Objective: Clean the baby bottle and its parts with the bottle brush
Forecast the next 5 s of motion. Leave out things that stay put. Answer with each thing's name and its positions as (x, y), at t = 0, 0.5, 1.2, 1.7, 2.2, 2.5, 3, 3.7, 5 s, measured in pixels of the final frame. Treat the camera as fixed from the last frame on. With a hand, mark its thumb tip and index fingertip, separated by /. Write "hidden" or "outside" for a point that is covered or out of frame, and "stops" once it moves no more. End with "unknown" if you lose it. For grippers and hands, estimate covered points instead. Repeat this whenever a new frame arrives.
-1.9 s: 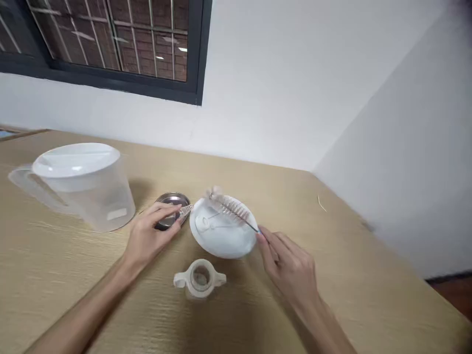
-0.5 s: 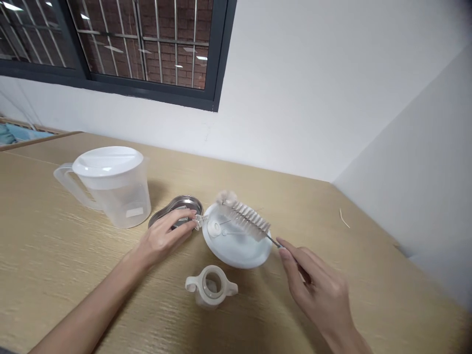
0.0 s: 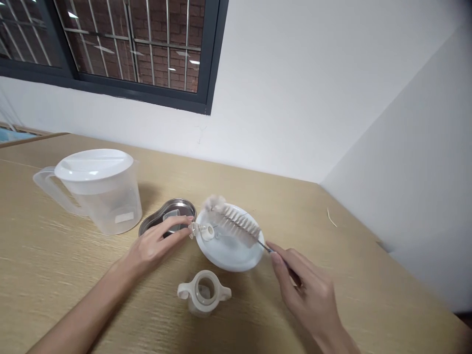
bottle brush with blue handle: (245, 230) (256, 229) (249, 227) (244, 229) (248, 228) (238, 235) (240, 233) (250, 227) (250, 226)
clear silicone bottle nipple: (195, 229) (193, 215) (193, 217) (194, 217) (193, 218) stops
left hand: (176, 238)/(193, 229) (192, 223)/(190, 217) (190, 222)/(193, 223) (187, 220)/(191, 223) (190, 223)/(193, 223) (195, 225)/(193, 221) (191, 229)/(192, 215) stops
right hand: (275, 258)/(267, 244) (286, 256)/(277, 244) (276, 255)/(269, 241) (274, 258)/(265, 242) (276, 256)/(269, 242) (271, 261)/(263, 246) (268, 259)/(260, 245) (277, 253)/(269, 244) (275, 251)/(268, 244)

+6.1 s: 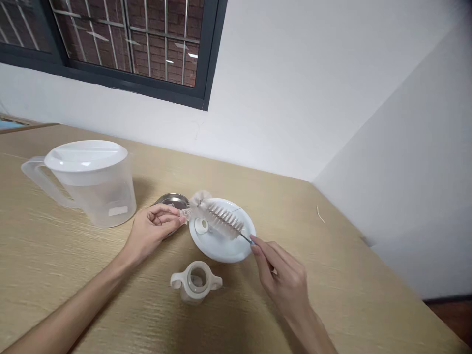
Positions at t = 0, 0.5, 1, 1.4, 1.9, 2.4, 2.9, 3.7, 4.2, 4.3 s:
bottle brush with blue handle: (232, 226) (237, 221) (235, 224) (237, 227) (241, 220) (234, 222) (239, 217) (231, 221) stops
left hand: (186, 218)/(178, 214) (184, 217)/(178, 212) (178, 222)/(183, 218) (178, 223)/(183, 219) (182, 225)/(181, 217) (181, 210)/(184, 213) (183, 215)/(185, 213) (185, 217)/(182, 216) stops
right hand: (258, 250)/(251, 238) (260, 245)/(255, 236) (259, 246)/(253, 237) (260, 246)/(255, 241) (264, 243)/(257, 238) (258, 249)/(251, 237) (257, 244)/(253, 232) (255, 249)/(247, 230) stops

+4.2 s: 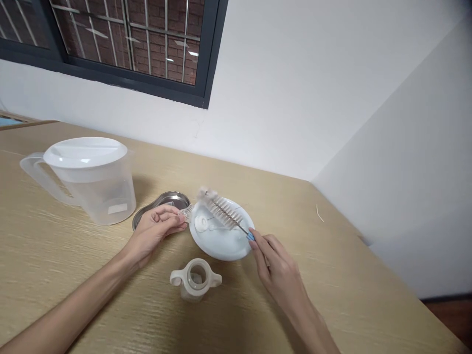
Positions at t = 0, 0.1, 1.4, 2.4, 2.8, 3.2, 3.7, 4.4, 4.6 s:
clear silicone bottle nipple: (187, 212) (186, 213) (185, 214) (180, 206) (182, 209) (181, 207) (182, 210) (178, 206) (178, 206)
left hand: (185, 217)/(180, 215) (186, 216)/(180, 213) (186, 220)/(181, 214) (178, 210)/(171, 208) (184, 216)/(173, 210) (181, 214)/(173, 210) (184, 218)/(175, 211) (178, 211)/(169, 207) (179, 212)/(170, 207)

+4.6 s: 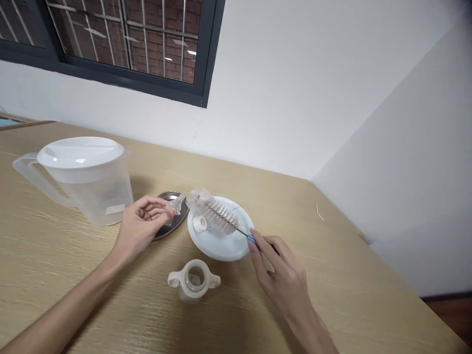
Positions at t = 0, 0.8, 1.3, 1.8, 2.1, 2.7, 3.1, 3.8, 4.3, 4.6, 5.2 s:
bottle brush with blue handle: (229, 223) (223, 224) (230, 222) (222, 225) (228, 221) (224, 222) (234, 221) (230, 226) (223, 228) (231, 222) (223, 231)
left hand: (176, 212)/(167, 207) (177, 216)/(169, 209) (177, 214)/(168, 209) (175, 214)/(167, 208) (175, 213)/(165, 207) (174, 213)/(167, 206) (182, 218)/(173, 198) (179, 219)/(171, 196) (181, 221)/(171, 200) stops

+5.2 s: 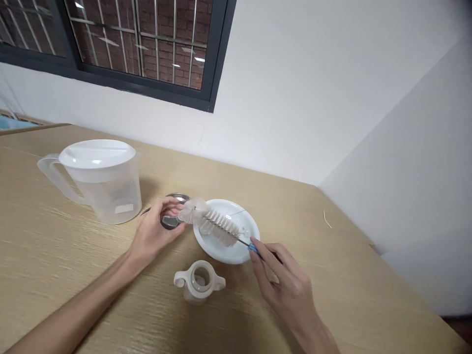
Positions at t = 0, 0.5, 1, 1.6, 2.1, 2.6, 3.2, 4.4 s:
bottle brush with blue handle: (229, 233) (244, 223) (250, 218) (255, 218) (258, 223) (280, 224) (261, 247) (261, 251)
clear silicone bottle nipple: (183, 214) (181, 212) (159, 223) (161, 229) (161, 229) (161, 229) hidden hidden
left hand: (186, 221)/(177, 203) (183, 218)/(178, 203) (166, 223)/(163, 214) (167, 203)/(153, 221) (169, 201)/(158, 217) (173, 204)/(163, 215) (178, 209)/(165, 221) (183, 217)/(169, 231)
right hand: (256, 256)/(251, 238) (266, 248)/(262, 234) (270, 245)/(267, 232) (273, 240)/(270, 233) (271, 237)/(272, 237) (291, 240)/(285, 243) (266, 261)/(269, 268) (277, 229)/(271, 231)

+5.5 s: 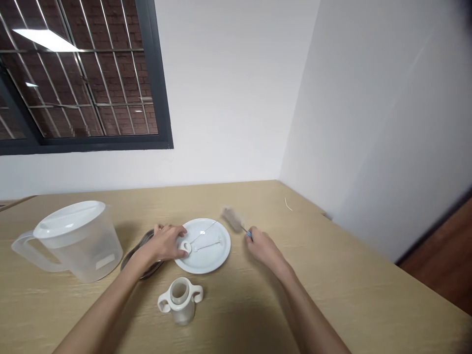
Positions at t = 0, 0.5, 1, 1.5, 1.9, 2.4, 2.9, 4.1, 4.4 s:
bottle brush with blue handle: (239, 225) (247, 209) (220, 218) (205, 235) (206, 234) (205, 238) (202, 241) (206, 237) (200, 244)
white bottle screw ring: (185, 247) (186, 248) (169, 242) (161, 245) (159, 246) (161, 240) stops
left hand: (186, 252)/(186, 234) (185, 256)/(192, 238) (170, 250)/(167, 230) (162, 254)/(155, 231) (160, 253)/(155, 232) (160, 249)/(158, 235) (160, 248)/(156, 235) (161, 248)/(152, 243) (163, 250)/(153, 240)
right hand: (248, 235)/(247, 239) (253, 223)/(251, 224) (231, 232)/(231, 232) (219, 248)/(217, 241) (220, 248)/(217, 241) (218, 250)/(214, 243) (217, 252)/(214, 243) (219, 248)/(216, 241) (216, 253)/(212, 245)

